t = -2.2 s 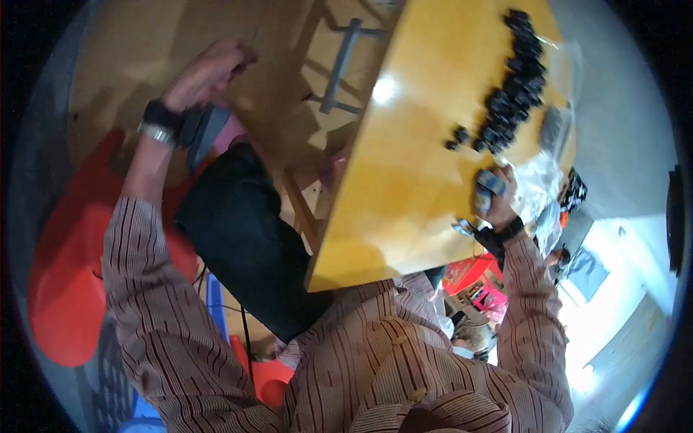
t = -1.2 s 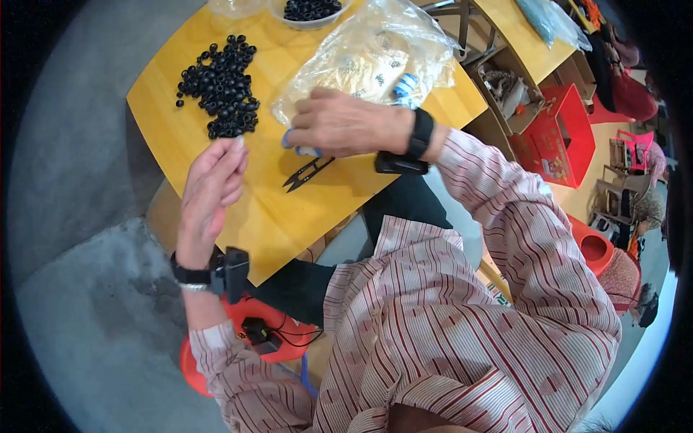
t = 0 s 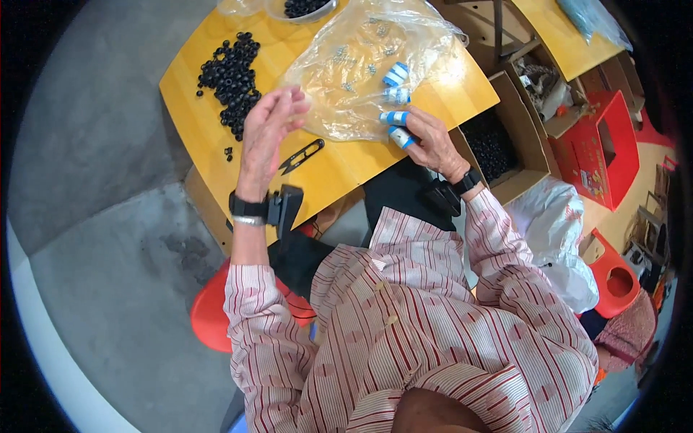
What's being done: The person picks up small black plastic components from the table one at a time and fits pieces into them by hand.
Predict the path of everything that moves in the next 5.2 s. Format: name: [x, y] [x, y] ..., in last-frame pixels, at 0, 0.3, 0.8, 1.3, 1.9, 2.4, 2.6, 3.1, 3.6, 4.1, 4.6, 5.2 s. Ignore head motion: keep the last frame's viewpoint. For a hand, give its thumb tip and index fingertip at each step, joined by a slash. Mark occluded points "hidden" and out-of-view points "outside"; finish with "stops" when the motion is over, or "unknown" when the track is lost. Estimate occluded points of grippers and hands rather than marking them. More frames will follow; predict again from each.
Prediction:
black plastic ring housing: hidden hidden hidden hidden hidden hidden hidden hidden hidden hidden [260, 133] [269, 174]
left hand: [286, 95]/[296, 92] [240, 204]/[246, 198] [275, 282]/[280, 285] [324, 267]/[327, 265] [311, 277]/[307, 267] [301, 254]/[299, 244] [298, 250]/[298, 239] [318, 250]/[320, 239] [234, 230]/[236, 228] [254, 142]/[245, 139] [264, 135]/[255, 129] [266, 181]/[268, 163]
right hand: [396, 138]/[389, 122] [398, 133]/[392, 122] [401, 127]/[392, 115] [417, 119]/[411, 107] [412, 113]/[408, 102] [413, 118]/[410, 107] [404, 122]/[402, 111] [399, 123]/[395, 112] [398, 124]/[396, 115] [397, 129]/[395, 119] stops

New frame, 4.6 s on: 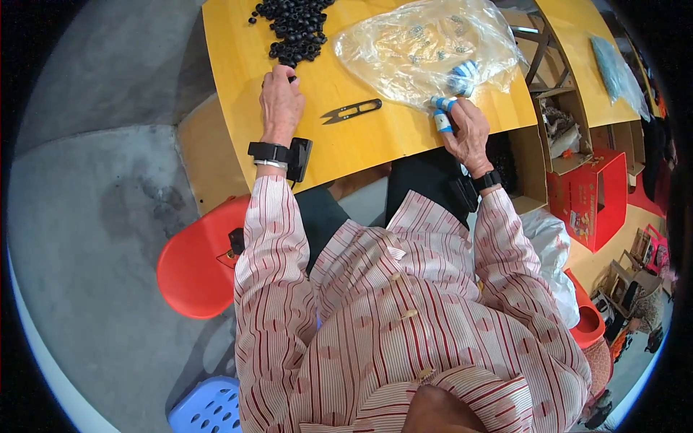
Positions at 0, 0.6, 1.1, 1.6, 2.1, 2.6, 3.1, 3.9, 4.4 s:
black plastic ring housing: [291, 79] [308, 115] [315, 140] [317, 145] [327, 138] [326, 133] [324, 133] [321, 130] [311, 128]
left hand: [296, 82]/[288, 73] [304, 121]/[308, 103] [304, 150]/[316, 126] [307, 143]/[322, 137] [323, 142]/[329, 132] [324, 138]/[327, 126] [322, 137]/[325, 124] [317, 137]/[321, 124] [310, 135]/[312, 120]
right hand: [442, 116]/[442, 107] [443, 115]/[446, 108] [442, 114]/[446, 107] [443, 118]/[448, 111] [427, 123]/[419, 105] [306, 81]/[284, 71] [293, 85]/[269, 83] [331, 78]/[319, 66] [335, 113]/[323, 88]

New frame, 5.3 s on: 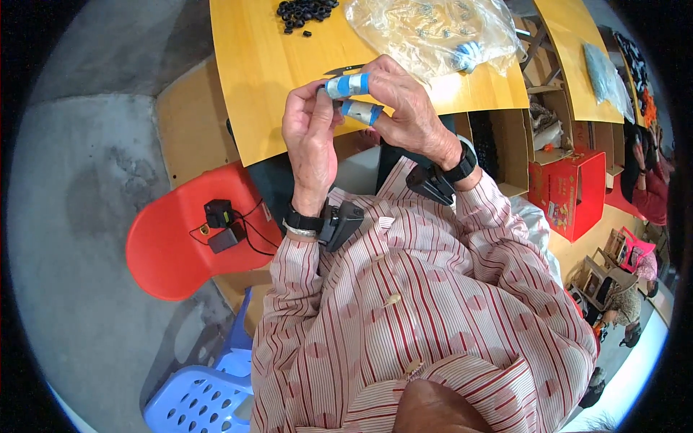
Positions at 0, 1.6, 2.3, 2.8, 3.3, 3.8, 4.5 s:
black plastic ring housing: [323, 90] [318, 92] [313, 93] [326, 86] [322, 92] [319, 98] [339, 109]
left hand: [322, 92]/[324, 83] [321, 95]/[319, 87] [316, 97]/[312, 87] [330, 91]/[328, 80] [330, 94]/[324, 86] [321, 100]/[323, 87] [336, 112]/[341, 95]
right hand: [353, 110]/[346, 89] [362, 60]/[353, 45] [418, 36]/[410, 22] [400, 58]/[390, 37] [355, 106]/[342, 80] [362, 111]/[337, 78] [364, 112]/[347, 80]

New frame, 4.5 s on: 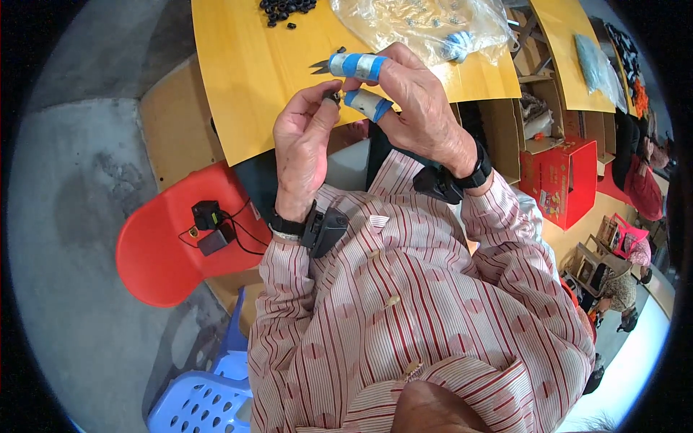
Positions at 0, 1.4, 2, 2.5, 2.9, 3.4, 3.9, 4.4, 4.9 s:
black plastic ring housing: [331, 99] hidden [312, 113] [311, 111] [309, 113] [308, 115] [296, 101] stops
small black plastic plunger: [341, 50] [341, 50] [341, 50] [341, 50] [341, 50] hidden hidden hidden [319, 116]
left hand: [329, 101]/[333, 83] [334, 121]/[337, 110] [313, 117]/[317, 104] [308, 117]/[314, 101] unknown
right hand: [360, 100]/[343, 65] [357, 135]/[340, 120] [348, 40]/[352, 25] [343, 40]/[351, 27] [363, 38]/[359, 23] [363, 49]/[348, 41] [355, 69]/[347, 54] [343, 116]/[341, 105] [353, 122]/[350, 105]

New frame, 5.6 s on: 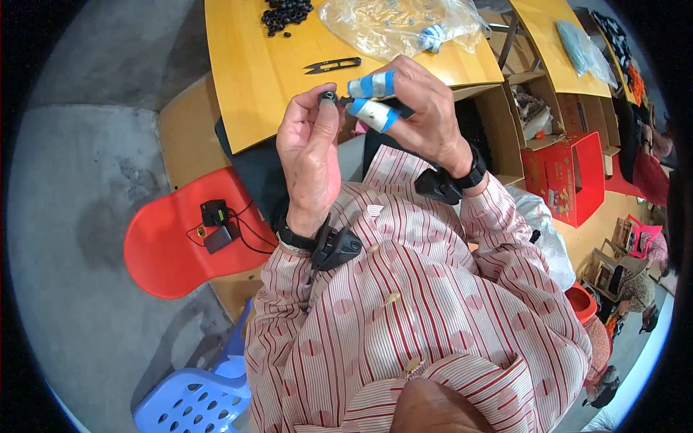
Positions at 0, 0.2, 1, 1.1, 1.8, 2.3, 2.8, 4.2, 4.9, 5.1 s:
black plastic ring housing: [328, 97] [338, 104] [363, 106] [363, 106] [359, 111] [359, 115] [362, 116] [365, 107] [370, 118] [371, 118]
small black plastic plunger: [344, 102] [358, 97] [376, 102] [376, 103] [370, 110] [369, 115] hidden hidden hidden hidden
left hand: [326, 108]/[326, 88] [340, 112]/[338, 89] [368, 116]/[365, 96] [368, 116]/[365, 96] [365, 117]/[359, 99] [362, 125]/[357, 109] [357, 126]/[355, 111] [363, 118]/[367, 112] [368, 125]/[367, 117] [367, 129]/[367, 120]
right hand: [366, 114]/[366, 90] [376, 105]/[375, 82] [392, 107]/[390, 83] [391, 107]/[388, 83] [385, 114]/[391, 94] [391, 120]/[391, 98] [384, 118]/[384, 100] [389, 108]/[382, 82] [390, 119]/[378, 100] [393, 121]/[378, 108]

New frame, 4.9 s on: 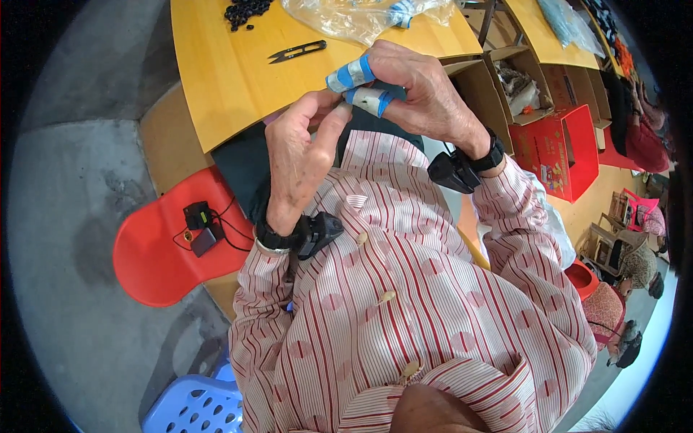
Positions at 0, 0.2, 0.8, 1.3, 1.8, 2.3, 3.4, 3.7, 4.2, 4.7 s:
black plastic ring housing: [343, 101] [345, 101] [348, 101] [355, 103] [358, 103] hidden [353, 111] [351, 121] [343, 126] hidden
right hand: [365, 99]/[349, 80] [368, 101]/[350, 88] [370, 106]/[357, 84] [366, 111]/[362, 92] [368, 115]/[363, 89] [365, 119]/[358, 93] [358, 130]/[357, 99] [350, 145]/[353, 113] [348, 141]/[351, 119] [388, 108]/[390, 87]

